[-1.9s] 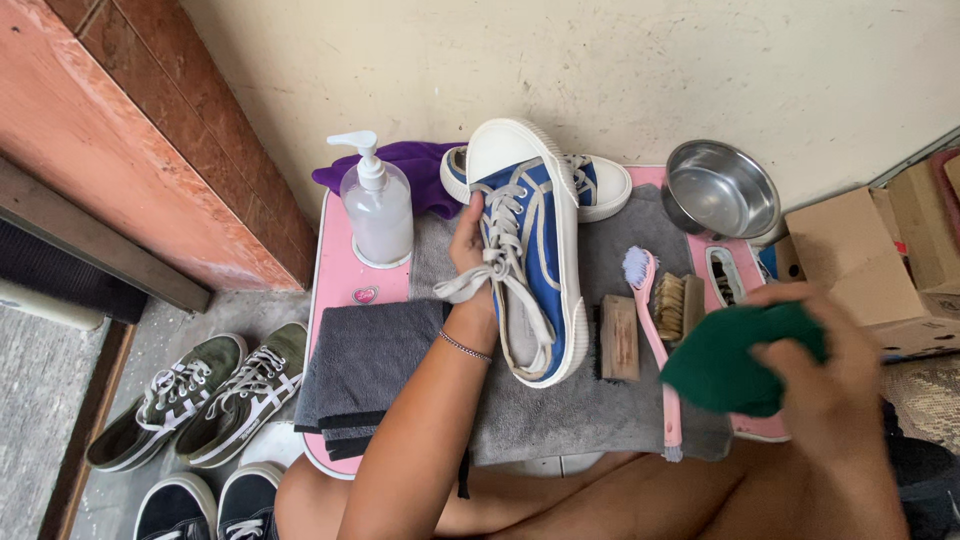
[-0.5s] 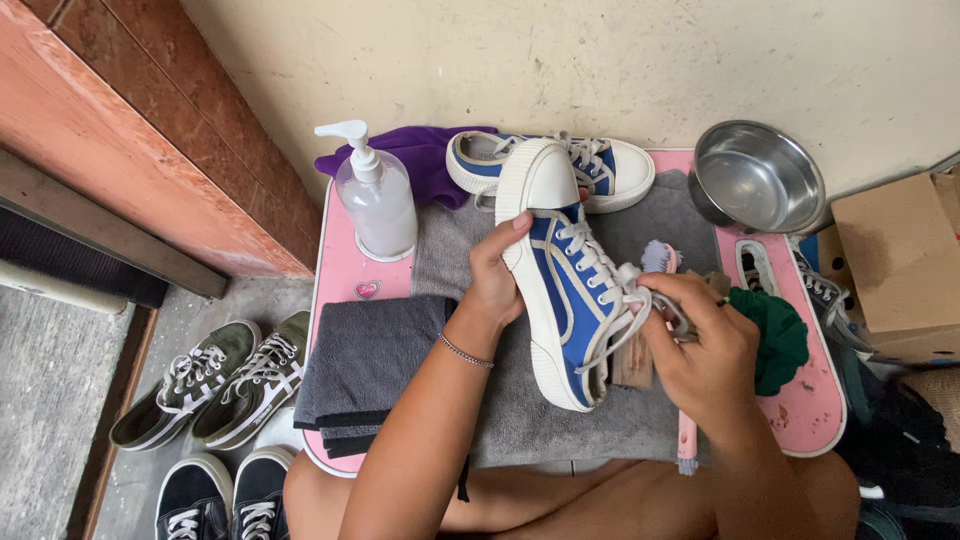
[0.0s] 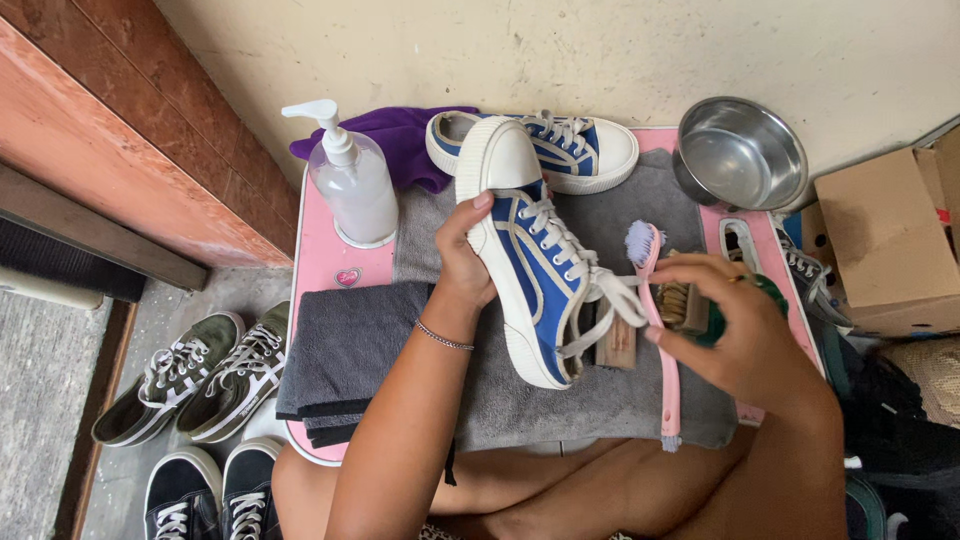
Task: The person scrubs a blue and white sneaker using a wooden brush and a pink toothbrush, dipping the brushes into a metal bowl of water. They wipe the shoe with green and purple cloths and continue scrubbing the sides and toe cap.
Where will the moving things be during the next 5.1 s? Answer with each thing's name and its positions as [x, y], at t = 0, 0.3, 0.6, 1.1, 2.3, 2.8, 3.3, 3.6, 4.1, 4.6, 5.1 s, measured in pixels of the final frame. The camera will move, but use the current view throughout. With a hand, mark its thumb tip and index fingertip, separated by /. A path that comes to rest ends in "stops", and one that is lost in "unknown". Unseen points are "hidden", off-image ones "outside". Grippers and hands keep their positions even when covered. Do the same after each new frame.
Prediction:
blue and white sneaker: [528, 255] [518, 252] [520, 254] [534, 256] [535, 262] [528, 280] [532, 292] [533, 292] [535, 292] [526, 289] [520, 277]
wooden brush with tan bristles: [682, 305] [687, 301] [677, 290] [721, 226] [797, 91] [762, 137] [747, 148] [762, 125] [760, 137] [775, 140] [511, 358]
left hand: [485, 201]/[521, 205] [478, 180]/[507, 191] [486, 178]/[516, 186] [500, 176]/[528, 185] [510, 178]/[534, 192] [528, 185]/[549, 211] [541, 197]/[562, 227] [542, 194]/[562, 229] [541, 197]/[559, 181] [535, 197]/[558, 214] [533, 206]/[551, 220]
right hand: [653, 333]/[650, 284] [655, 321]/[647, 265] [680, 363]/[677, 267] [729, 291]/[766, 162] [769, 87]/[853, 61] [732, 142]/[799, 110] [717, 155]/[780, 128] [767, 97]/[802, 108] [736, 136]/[813, 113] [745, 167]/[831, 125] [543, 423]/[575, 346]

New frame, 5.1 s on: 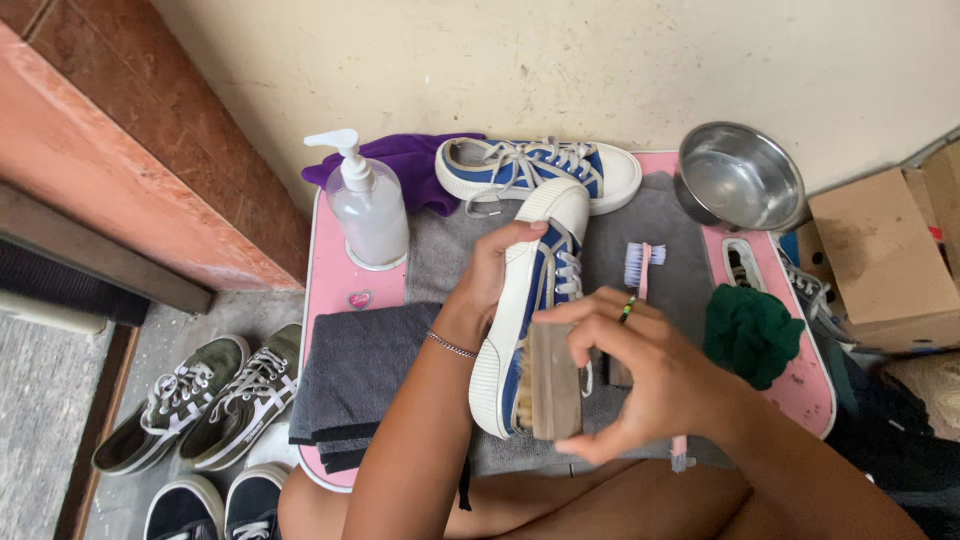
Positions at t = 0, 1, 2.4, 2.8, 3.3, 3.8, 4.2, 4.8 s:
blue and white sneaker: [530, 297] [531, 312] [520, 307] [522, 306] [519, 307] [533, 316] [518, 307] [519, 314]
wooden brush with tan bristles: [550, 380] [582, 274] [541, 353] [558, 308] [541, 339] [602, 206] [544, 324] [552, 295]
left hand: [542, 228]/[559, 241] [563, 224]/[570, 243] [536, 227]/[549, 232] [537, 229]/[556, 233] [528, 226]/[551, 232] [536, 223]/[558, 242] [524, 224]/[554, 238] [524, 224]/[550, 236]
right hand: [560, 444]/[591, 366] [576, 325]/[637, 291] [546, 402]/[604, 369] [559, 349]/[621, 329] [548, 389]/[601, 364] [584, 243]/[642, 235] [557, 353]/[611, 327] [540, 350]/[603, 322]

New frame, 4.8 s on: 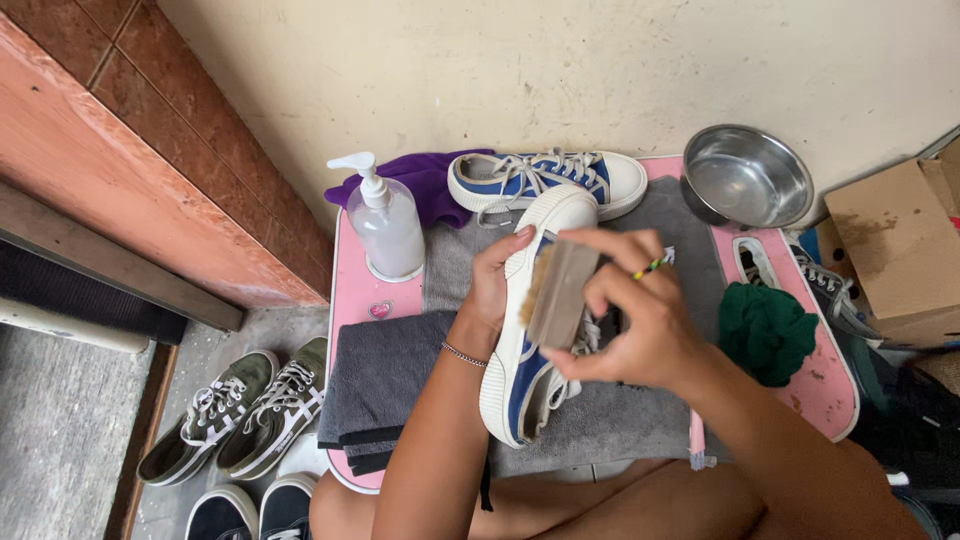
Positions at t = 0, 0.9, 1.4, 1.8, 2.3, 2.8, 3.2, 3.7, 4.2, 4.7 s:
blue and white sneaker: [531, 316] [532, 324] [541, 318] [541, 312] [543, 313] [546, 315] [542, 315] [547, 318] [559, 330] [563, 330]
wooden brush with tan bristles: [558, 294] [560, 304] [624, 230] [580, 346] [580, 341] [618, 263] [575, 350] [625, 307] [745, 178] [736, 191]
left hand: [531, 230]/[557, 241] [530, 240]/[544, 247] [515, 242]/[534, 234] [534, 226]/[555, 204] [532, 220]/[550, 202] [537, 225]/[555, 203] [532, 221]/[546, 200] [535, 224]/[551, 204] [548, 233]/[563, 224] [537, 230]/[557, 215]
right hand: [549, 348]/[607, 317] [552, 358]/[610, 328] [607, 271]/[668, 260] [589, 390]/[630, 362] [574, 381]/[621, 357] [604, 298]/[670, 289] [567, 391]/[605, 364] [636, 360]/[696, 327] [716, 168]/[787, 155] [708, 170]/[777, 170]

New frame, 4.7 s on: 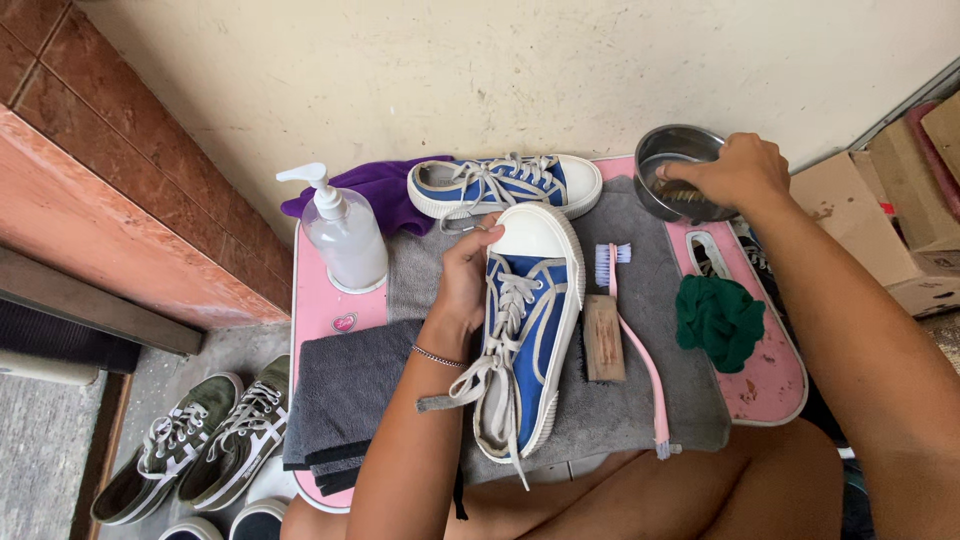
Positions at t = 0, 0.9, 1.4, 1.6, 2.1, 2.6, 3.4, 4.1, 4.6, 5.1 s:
wooden brush with tan bristles: [686, 186] [776, 99] [735, 124] [664, 218] [654, 265] [534, 352] [539, 331] [547, 364] [549, 327] [567, 296]
left hand: [496, 232]/[515, 217] [486, 196]/[514, 195] [493, 198]/[520, 206] [489, 201]/[517, 203] [500, 205]/[531, 221] [515, 211]/[528, 239] [516, 214]/[520, 248] [522, 215]/[510, 250] [520, 214]/[509, 248] [520, 214]/[527, 245]
right hand: [658, 168]/[721, 165] [756, 106]/[810, 110] [714, 147]/[779, 137] [658, 260]/[713, 221] [640, 313]/[702, 280] [544, 404]/[574, 351] [540, 379]/[583, 344] [563, 410]/[588, 363] [550, 371]/[601, 342] [559, 340]/[626, 325]

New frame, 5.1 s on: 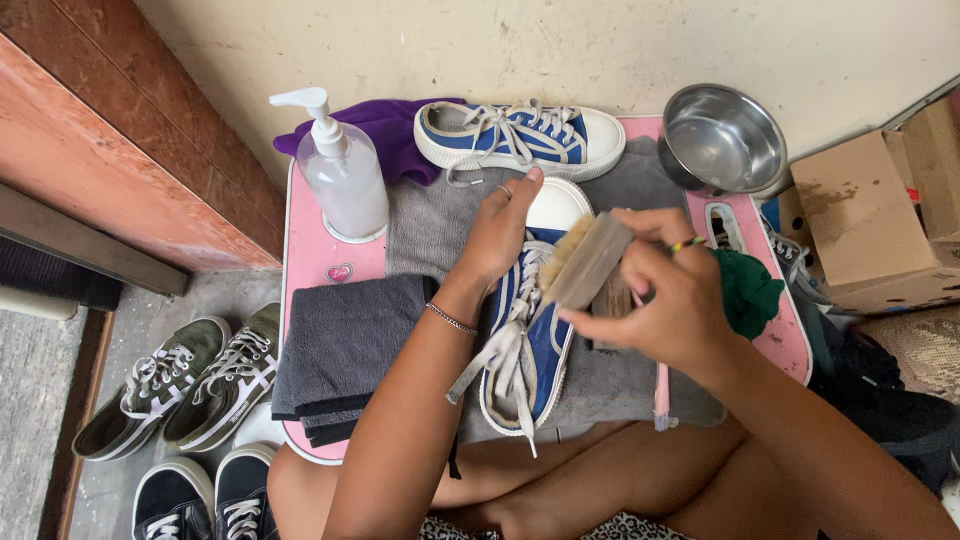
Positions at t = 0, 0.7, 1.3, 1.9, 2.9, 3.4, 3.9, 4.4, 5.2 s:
green cloth: [747, 291] [747, 291] [747, 291] [747, 291] [747, 291] [747, 291] [747, 291] [747, 291] [741, 272]
wooden brush with tan bristles: [585, 261] [546, 340] [552, 349] [553, 365] [550, 365] [567, 339] [593, 347] [669, 254] [677, 252]
left hand: [536, 170]/[540, 204] [537, 169]/[538, 206] [541, 171]/[520, 207] [541, 174]/[525, 208] [542, 177]/[529, 212] [542, 178]/[527, 214] [536, 175]/[526, 206] [542, 180]/[529, 206] [534, 182]/[519, 210]
right hand: [572, 307]/[648, 296] [545, 393]/[596, 360] [556, 399]/[603, 362] [555, 414]/[595, 374] [557, 417]/[591, 371] [562, 385]/[605, 355] [594, 405]/[654, 365] [667, 291]/[692, 259] [743, 275]/[762, 234]

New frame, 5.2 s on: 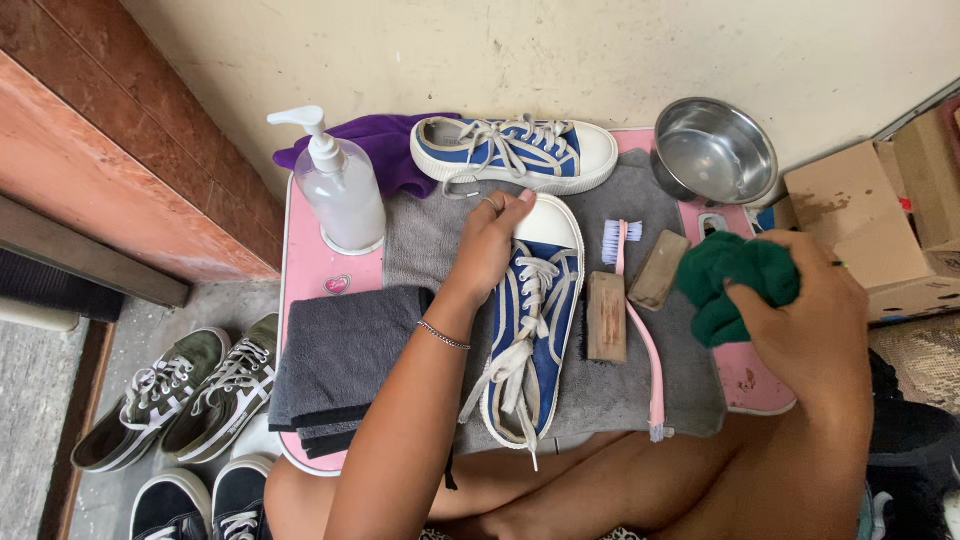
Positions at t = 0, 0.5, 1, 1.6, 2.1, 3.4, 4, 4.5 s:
green cloth: [735, 282] [587, 296] stops
purple cloth: [384, 152] [384, 152] [384, 152] [406, 43] [750, 212] hidden [569, 262] [590, 300]
left hand: [530, 194]/[516, 221] [532, 194]/[530, 218] [526, 188]/[526, 210] [545, 185]/[543, 208] [517, 173]/[520, 200] [514, 177]/[516, 202] [513, 182]/[515, 207] [508, 183]/[502, 212]

